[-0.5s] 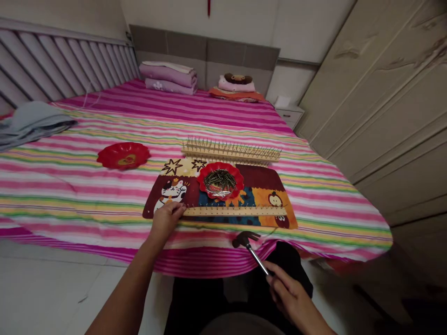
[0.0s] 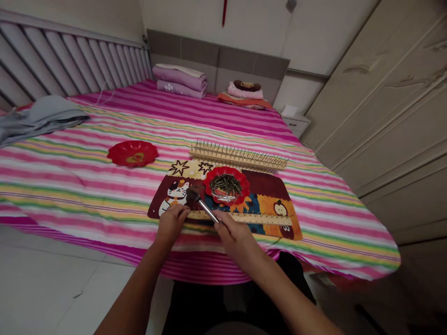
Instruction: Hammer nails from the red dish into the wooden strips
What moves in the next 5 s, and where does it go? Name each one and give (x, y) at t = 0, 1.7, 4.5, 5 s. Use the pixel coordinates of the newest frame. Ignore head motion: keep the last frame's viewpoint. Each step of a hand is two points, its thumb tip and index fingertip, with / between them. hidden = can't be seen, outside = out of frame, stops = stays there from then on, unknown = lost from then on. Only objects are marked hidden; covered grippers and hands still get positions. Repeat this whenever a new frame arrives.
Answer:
claw hammer: (207, 210) (275, 287) hidden hidden
wooden strip with holes: (234, 218) (206, 205) stops
left hand: (188, 210)/(187, 214) (152, 217)/(152, 213) (221, 196)/(221, 199) (220, 196)/(219, 199)
right hand: (218, 224)/(209, 213) (286, 308)/(274, 289) unknown

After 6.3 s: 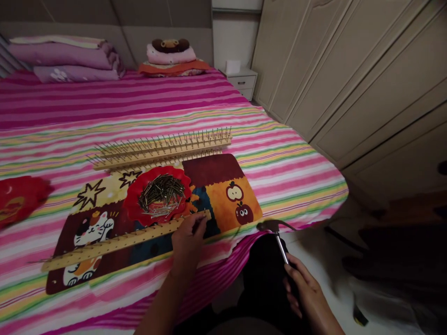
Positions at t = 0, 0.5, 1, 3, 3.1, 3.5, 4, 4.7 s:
claw hammer: (282, 252) (274, 250) (252, 241) hidden (266, 258) stops
metal nail: hidden hidden hidden (156, 207) (155, 208) (178, 226) (195, 219) (195, 217)
left hand: (205, 219)/(205, 216) (205, 219)/(207, 218) (206, 220)/(209, 219) (155, 210)/(154, 214) (154, 210)/(153, 213) (177, 230)/(177, 231) (196, 223)/(196, 220) (197, 221)/(199, 219)
right hand: (285, 262)/(282, 254) (278, 261)/(275, 250) (264, 265)/(250, 234) unknown

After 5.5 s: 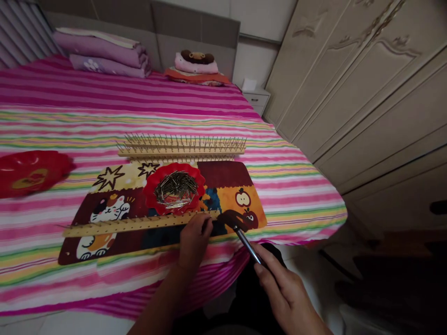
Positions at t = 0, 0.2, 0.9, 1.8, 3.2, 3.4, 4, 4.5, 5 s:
claw hammer: (249, 246) (258, 260) (260, 267) (259, 266) (260, 268) (260, 268) (239, 238) (260, 257) (262, 267)
metal nail: hidden hidden hidden (161, 202) (199, 215) (201, 216) (202, 215) (201, 216) hidden
left hand: (209, 220)/(211, 218) (208, 222)/(211, 219) (162, 206)/(166, 206) (162, 205)/(161, 208) (201, 217)/(200, 216) (202, 219)/(201, 218) (202, 221)/(205, 220) (200, 223)/(203, 220) (168, 198)/(169, 200)
right hand: (257, 267)/(247, 242) (265, 281)/(256, 259) (267, 281)/(261, 270) (265, 280)/(259, 268) (266, 280)/(258, 268) (266, 280)/(259, 268) (248, 259)/(237, 235) (268, 280)/(259, 258) (270, 280)/(262, 268)

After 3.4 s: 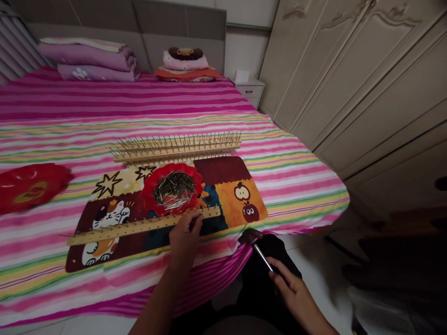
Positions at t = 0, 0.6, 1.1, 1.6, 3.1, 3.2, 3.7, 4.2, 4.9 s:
claw hammer: (263, 259) (238, 231) (262, 248) (265, 257) (263, 257) (263, 256) (263, 257) (255, 250) (253, 250)
left hand: (201, 216)/(201, 215) (202, 219)/(204, 217) (200, 220)/(202, 217) (166, 199)/(168, 201) (187, 224)/(187, 218) (189, 222)/(187, 216) (193, 217)/(190, 215) (193, 219)/(195, 218) (193, 221)/(196, 218)
right hand: (269, 270)/(262, 259) (247, 251)/(235, 228) (270, 269)/(261, 249) (273, 269)/(266, 259) (270, 268)/(264, 258) (270, 268)/(264, 258) (270, 268)/(265, 259) (263, 270)/(253, 251) (264, 271)/(253, 251)

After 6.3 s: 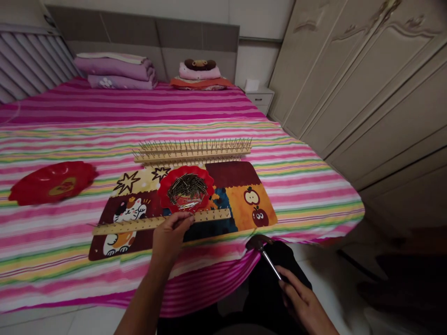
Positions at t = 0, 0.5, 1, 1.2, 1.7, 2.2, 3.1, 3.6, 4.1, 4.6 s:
claw hammer: (272, 265) (271, 265) (251, 245) (231, 232) (267, 258) (276, 265) stops
metal nail: hidden hidden hidden hidden hidden hidden (180, 213) (186, 219) (190, 216) (193, 215)
left hand: (195, 218)/(191, 216) (198, 218)/(198, 216) (200, 220)/(202, 220) (199, 221)/(202, 221) (196, 221)/(199, 218) (181, 203)/(183, 205) (173, 217)/(176, 212) (187, 228)/(184, 220) (191, 220)/(189, 216) (193, 219)/(192, 216)
right hand: (279, 278)/(272, 268) (279, 277)/(271, 267) (263, 264)/(251, 245) (241, 250)/(229, 228) (279, 278)/(268, 259) (285, 279)/(277, 268) stops

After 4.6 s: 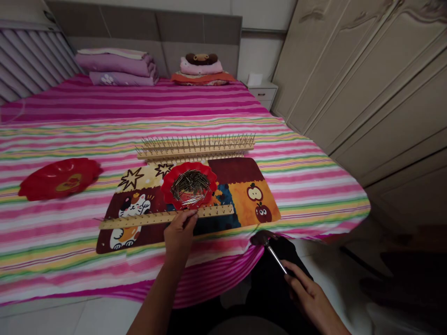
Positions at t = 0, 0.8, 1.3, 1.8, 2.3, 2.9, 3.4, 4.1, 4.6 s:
claw hammer: (277, 262) (220, 232) (275, 263) (274, 260) (273, 259) (271, 259) (271, 260) (270, 262) (215, 229)
metal nail: hidden hidden hidden hidden (181, 195) (179, 211) (184, 215) (188, 214) (190, 215)
left hand: (196, 215)/(195, 212) (196, 219)/(198, 218) (187, 204)/(188, 203) (186, 199)/(186, 201) (182, 199)/(180, 195) (175, 217)/(176, 209) (184, 216)/(182, 213) (188, 216)/(189, 215) (189, 218)/(191, 220)
right hand: (285, 273)/(278, 263) (233, 247)/(220, 230) (284, 276)/(275, 265) (283, 272)/(274, 262) (281, 271)/(274, 261) (281, 271)/(274, 261) (280, 272)/(274, 262) (277, 276)/(269, 264) (226, 246)/(215, 225)

